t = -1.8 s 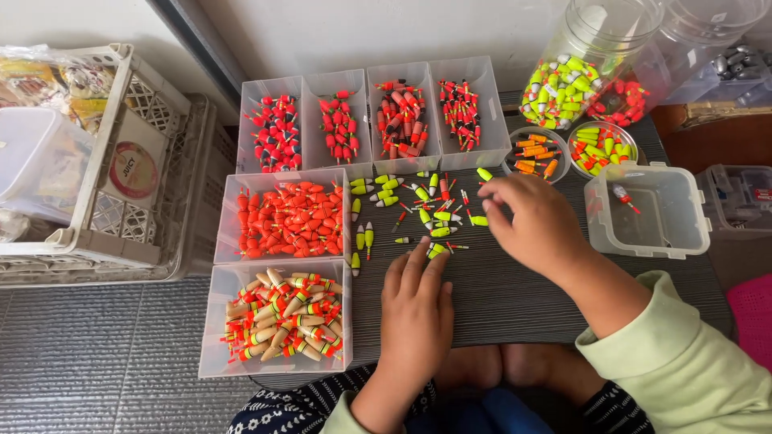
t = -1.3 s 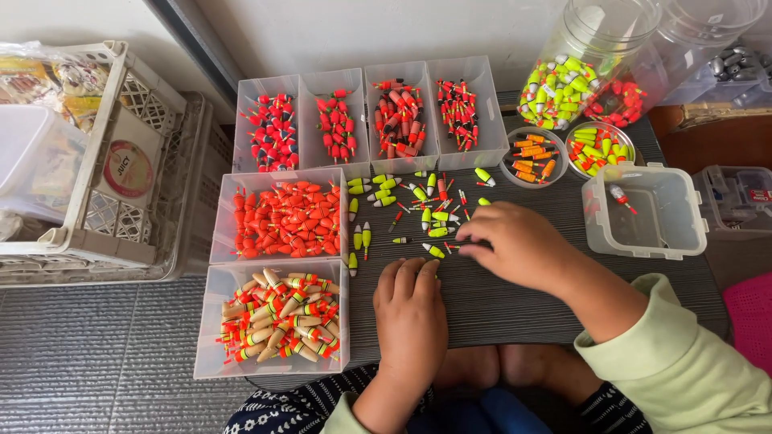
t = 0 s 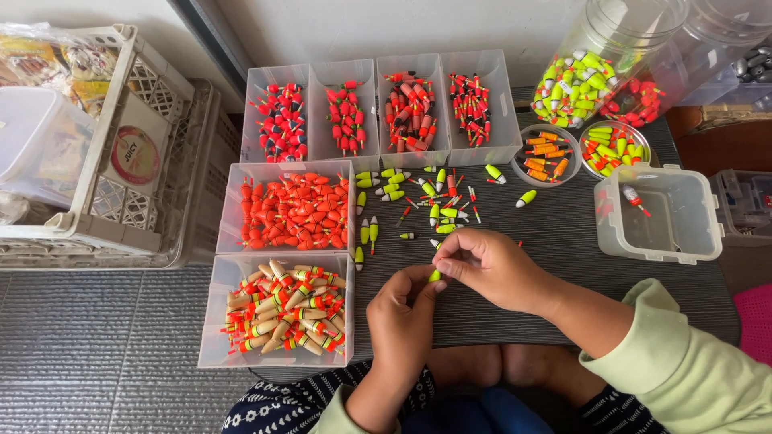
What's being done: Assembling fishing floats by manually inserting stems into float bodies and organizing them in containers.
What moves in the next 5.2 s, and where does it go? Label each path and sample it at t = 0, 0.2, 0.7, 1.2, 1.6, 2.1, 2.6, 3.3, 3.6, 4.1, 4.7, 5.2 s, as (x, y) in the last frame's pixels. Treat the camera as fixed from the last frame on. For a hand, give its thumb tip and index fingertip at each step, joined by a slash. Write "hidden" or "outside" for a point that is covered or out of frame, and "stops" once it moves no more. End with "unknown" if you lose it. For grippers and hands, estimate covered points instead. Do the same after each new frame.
yellow and white float body: (434, 276) (435, 265) (430, 271) (427, 269) (432, 275) (426, 268) (638, 19) hidden hidden hidden hidden hidden
yellow and white float body: (437, 244) (437, 244) (437, 244) (437, 244) (437, 244) (437, 244) (437, 244) (437, 244) (434, 252) (431, 266) (415, 272) (427, 271)
yellow and white float body: (448, 228) (448, 228) (448, 228) (448, 228) (448, 228) (448, 228) (448, 228) (448, 228) (448, 228) (443, 234) (440, 242) (440, 242)
left hand: (439, 283)/(438, 273) (434, 275)/(425, 253) (432, 281)/(429, 271) (415, 271)/(419, 260) (431, 284)/(428, 276) (424, 279)/(408, 260) (418, 278)/(406, 255) (432, 281)/(434, 243) (434, 292)/(440, 255) (428, 273)/(430, 257) (419, 278)/(424, 273) (439, 277)/(434, 254)
right hand: (439, 266)/(437, 265) (452, 257)/(451, 253) (446, 270)/(448, 274) (442, 269)/(445, 275) (440, 271)/(446, 286) (440, 267)/(440, 271) (669, 2)/outside (521, 249)/(518, 251) (491, 247)/(491, 245) (448, 238)/(444, 228) (492, 204)/(485, 198) (465, 226)/(469, 224)

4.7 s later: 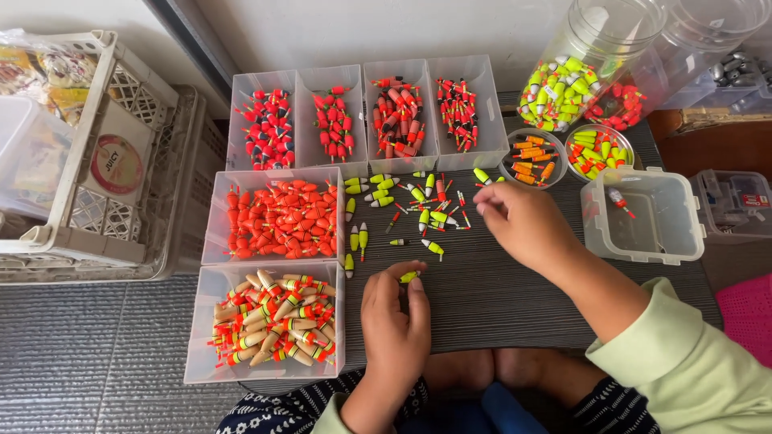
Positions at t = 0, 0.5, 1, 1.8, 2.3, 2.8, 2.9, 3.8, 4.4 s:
yellow and white float body: (409, 277) (421, 275) (429, 274) (431, 275) (425, 275) (425, 273) (427, 272) (430, 273) (433, 275)
thin red and white stem: hidden (452, 222) (438, 264) hidden hidden hidden hidden hidden hidden
left hand: (413, 282)/(418, 278) (433, 281)/(427, 258) (430, 281)/(433, 261) (434, 282)/(433, 265) (427, 281)/(430, 271) (421, 279)/(408, 255) (416, 278)/(419, 272) (421, 280)/(428, 271) (417, 278)/(421, 262)
right hand: (484, 207)/(477, 201) (458, 230)/(462, 228) (444, 261)/(438, 260) (441, 266)/(436, 263) (437, 272)/(436, 271) (439, 267)/(451, 287) (439, 268)/(447, 285) (440, 270)/(449, 274) (444, 269)/(452, 278)

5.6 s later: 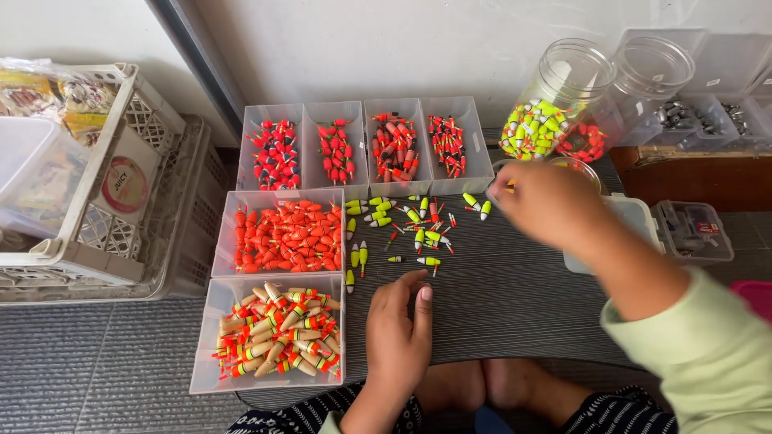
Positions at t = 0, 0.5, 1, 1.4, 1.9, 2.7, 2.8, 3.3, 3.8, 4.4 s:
yellow and white float body: (470, 200) (434, 261) (418, 292) (430, 296) (430, 291) (434, 298) (432, 297) (429, 301) (433, 291) (433, 296)
thin red and white stem: hidden (454, 218) (454, 218) (456, 219) (441, 283) hidden hidden hidden hidden hidden
left hand: (425, 291)/(425, 280) (429, 293)/(422, 272) (423, 296)/(409, 292) (435, 301)/(429, 290) (433, 300)/(412, 267) (435, 306)/(400, 264) (432, 305)/(399, 264) (431, 307)/(392, 267) (435, 296)/(435, 299) (437, 300)/(431, 291)
right hand: (496, 191)/(503, 197) (441, 266)/(442, 257) (463, 224)/(459, 210) (456, 227)/(454, 214) (447, 289)/(436, 278) (452, 285)/(442, 289) (447, 289)/(438, 290) (433, 294)/(437, 296) (444, 285)/(444, 284) (442, 288)/(449, 300)

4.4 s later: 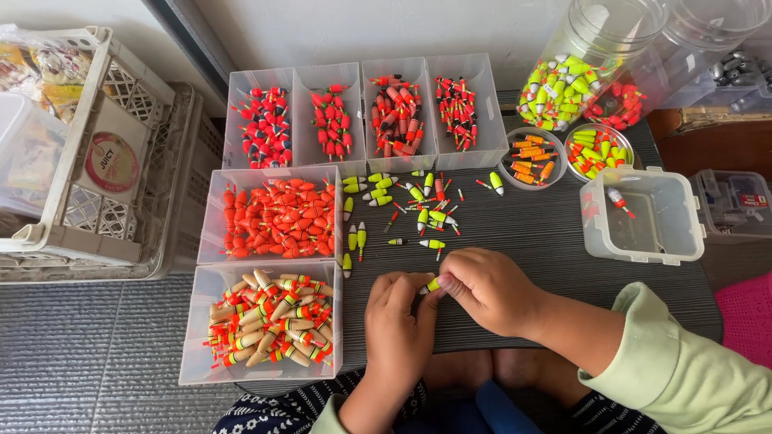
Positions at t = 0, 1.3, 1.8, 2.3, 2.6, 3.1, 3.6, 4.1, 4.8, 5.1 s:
yellow and white float body: (431, 286) (482, 219) hidden hidden hidden hidden hidden hidden hidden hidden
yellow and white float body: (496, 182) (496, 182) (496, 182) (493, 179) (434, 249) (411, 275) (409, 272) (411, 267) (425, 275) (418, 270)
left hand: (435, 289)/(429, 280) (436, 283)/(432, 269) (436, 288)/(432, 273) (434, 286)/(431, 271) (431, 283)/(422, 266) (410, 280)/(412, 278) (412, 280)/(409, 265) (407, 279)/(408, 262) (412, 281)/(425, 269) (412, 280)/(418, 265)
right hand: (440, 278)/(449, 289) (510, 223)/(505, 226) outside (493, 191)/(502, 185) (444, 264)/(441, 234) (425, 206)/(419, 207) (412, 208)/(414, 203) (429, 260)/(421, 251) (438, 270)/(438, 266) (429, 260)/(428, 246)

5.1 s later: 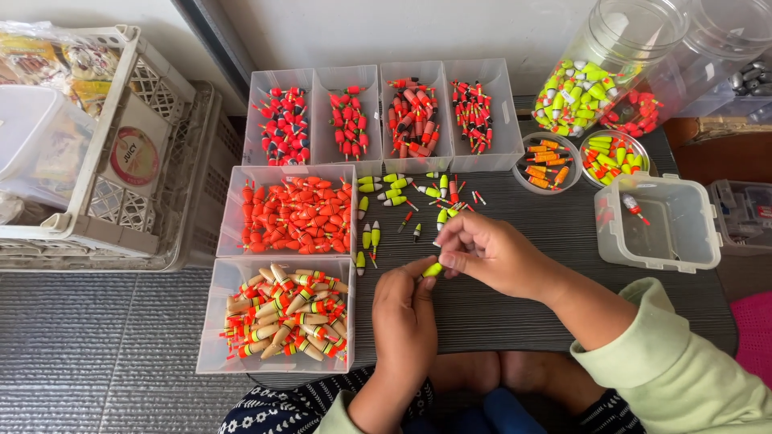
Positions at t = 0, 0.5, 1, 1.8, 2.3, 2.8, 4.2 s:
yellow and white float body: (432, 270) (431, 268) (431, 268) (495, 175) hidden hidden hidden
yellow and white float body: (454, 213) (454, 213) (454, 213) (454, 213) (454, 213) (438, 235) (430, 277)
left hand: (426, 279)/(433, 265) (420, 278)/(427, 273) (423, 279)/(422, 270) (417, 276)/(413, 258) (407, 278)/(407, 261) (425, 278)/(414, 260) (433, 284)/(410, 262)
right hand: (443, 260)/(442, 247) (440, 258)/(450, 269) (440, 261)/(449, 269) (514, 174)/(510, 173) (522, 159)/(510, 160) (445, 243)/(443, 234) (447, 272)/(440, 268)

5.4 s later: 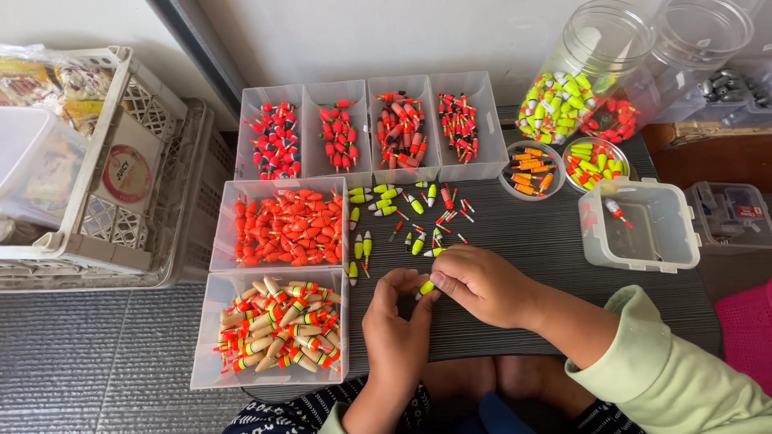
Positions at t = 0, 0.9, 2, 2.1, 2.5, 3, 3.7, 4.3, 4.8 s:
yellow and white float body: (426, 288) (428, 280) (616, 10) (600, 31) hidden hidden hidden hidden hidden
red float body: (446, 195) (446, 195) (446, 195) (446, 195) (446, 195) (434, 284) (423, 279) stops
left hand: (434, 293)/(415, 276) (427, 290)/(422, 282) stops
right hand: (434, 277)/(449, 289) (437, 270)/(457, 284) (642, 1)/(655, 9) (628, 9)/(646, 6) (453, 210)/(469, 210) (435, 292)/(431, 279) (454, 197)/(457, 199) (430, 269)/(424, 267) (426, 271)/(422, 271)

